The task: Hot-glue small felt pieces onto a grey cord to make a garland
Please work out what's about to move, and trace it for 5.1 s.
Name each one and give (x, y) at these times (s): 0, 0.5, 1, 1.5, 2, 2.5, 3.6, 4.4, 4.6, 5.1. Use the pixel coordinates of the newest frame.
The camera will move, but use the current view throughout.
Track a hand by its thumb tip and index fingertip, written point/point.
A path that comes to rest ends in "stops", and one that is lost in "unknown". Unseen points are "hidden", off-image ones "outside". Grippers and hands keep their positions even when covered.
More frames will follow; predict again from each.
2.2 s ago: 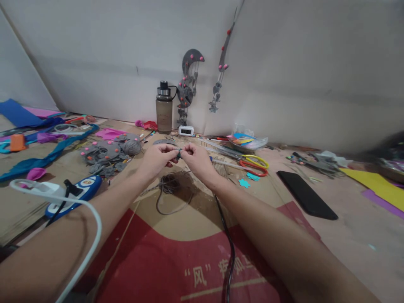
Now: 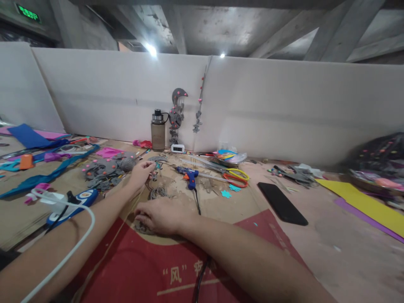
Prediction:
blue hot glue gun: (190, 176) (190, 176) (190, 176) (190, 176) (190, 176) hidden (180, 154) (172, 166) stops
grey cord: (155, 195) (148, 214) (148, 213) (150, 211) (150, 206) (159, 199) stops
small teal and grey felt piece: (158, 166) (155, 164) (159, 164) (158, 165) (158, 165) (156, 161) (156, 159) stops
right hand: (138, 217)/(138, 218) (152, 192)/(153, 189) (158, 189)/(155, 189) (158, 192)/(151, 194) (160, 191)/(150, 195) (175, 172)/(165, 170) (175, 163)/(178, 156) (169, 174)/(170, 169) stops

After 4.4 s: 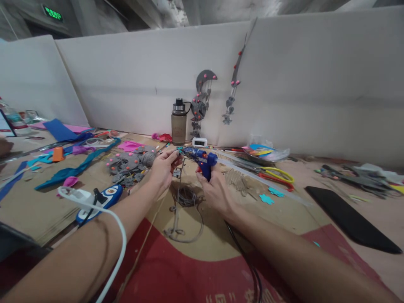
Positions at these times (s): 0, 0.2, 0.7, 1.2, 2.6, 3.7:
small teal and grey felt piece: (179, 151) (180, 150) (180, 151) (180, 152) (184, 152) (196, 161)
left hand: (179, 152)/(178, 151) (180, 152)/(178, 151) (181, 152)/(178, 152) (181, 152)/(179, 152) (182, 153)/(180, 153) (195, 160)/(194, 161)

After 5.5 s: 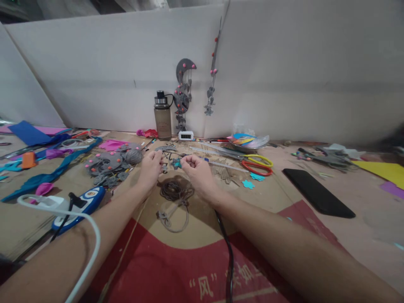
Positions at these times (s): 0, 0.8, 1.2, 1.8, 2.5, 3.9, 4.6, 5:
small teal and grey felt piece: (177, 164) (162, 180) (164, 178) (166, 177) (165, 176) (173, 169) (178, 166) (170, 156)
right hand: (180, 162)/(181, 166) (169, 177)/(167, 180) (171, 175)/(171, 178) (172, 175)/(172, 178) (172, 175)/(172, 178) (178, 167)/(177, 170) (182, 164)/(181, 166) (179, 164)/(181, 162)

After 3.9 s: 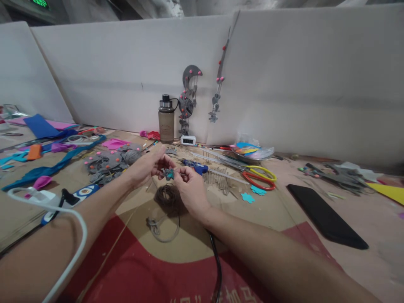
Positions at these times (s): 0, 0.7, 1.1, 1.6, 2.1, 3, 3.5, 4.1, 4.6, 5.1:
blue hot glue gun: (198, 168) (198, 168) (198, 168) (198, 168) (188, 171) (202, 154) (191, 160) (186, 163) stops
small teal and grey felt piece: (169, 174) (175, 171) (168, 160) (164, 156) (164, 154) (164, 157) (165, 159) stops
left hand: (168, 149)/(174, 167) (176, 170)/(174, 172) (168, 159)/(166, 160) (163, 158)/(162, 157) (164, 153)/(161, 153) (166, 156)/(161, 157) (165, 158)/(161, 158) (165, 157)/(162, 158) stops
right hand: (174, 173)/(174, 176) (179, 169)/(178, 171) (176, 170)/(178, 167) (180, 171)/(180, 176) (192, 167)/(194, 172) (200, 169)/(201, 157) (188, 169)/(188, 162) (186, 173)/(184, 161) stops

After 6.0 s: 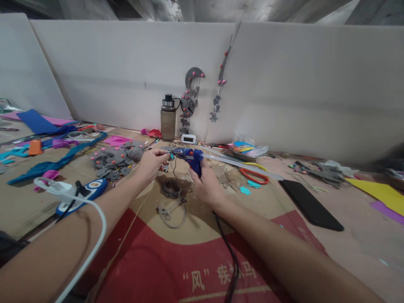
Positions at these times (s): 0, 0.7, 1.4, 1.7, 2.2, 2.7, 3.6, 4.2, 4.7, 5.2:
blue hot glue gun: (193, 158) (195, 158) (198, 165) hidden hidden hidden hidden hidden hidden hidden
small teal and grey felt piece: (172, 157) (171, 156) (176, 154) (180, 154) (186, 158) (188, 167) (189, 168) (183, 156) (187, 161) (187, 162)
left hand: (172, 155)/(169, 156) (171, 155)/(168, 155) (177, 154)/(172, 155) (180, 155)/(177, 155) (187, 160)/(182, 160) (185, 158)/(186, 164) (192, 168)/(189, 163) (185, 157)/(177, 154) (191, 163)/(185, 156) (188, 168)/(189, 164)
right hand: (191, 169)/(190, 159) (192, 167)/(191, 160) (198, 169)/(203, 174) (188, 158)/(190, 156) (191, 157)/(190, 160) (194, 163)/(191, 167) (193, 161)/(187, 157) (184, 166)/(190, 163) (195, 158)/(196, 166) (192, 157)/(194, 168)

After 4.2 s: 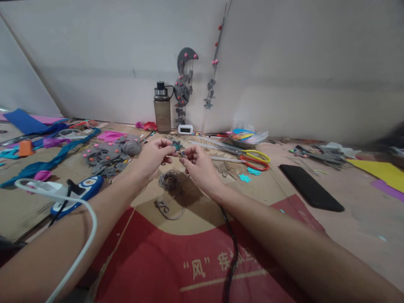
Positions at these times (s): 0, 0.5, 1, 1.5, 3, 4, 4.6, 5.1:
small teal and grey felt piece: (177, 147) (182, 153) (182, 153) (180, 153) (187, 157) stops
left hand: (179, 148)/(172, 146) (186, 154)/(180, 147) (184, 160)/(184, 155) (183, 156)/(179, 154) (193, 162)/(192, 160) (189, 154)/(186, 156) stops
right hand: (180, 158)/(185, 154) (191, 148)/(192, 157) (187, 148)/(190, 159) (188, 154)/(187, 156) (184, 150)/(192, 163) (189, 154)/(188, 156) (189, 156)/(188, 157) (189, 155)/(190, 151)

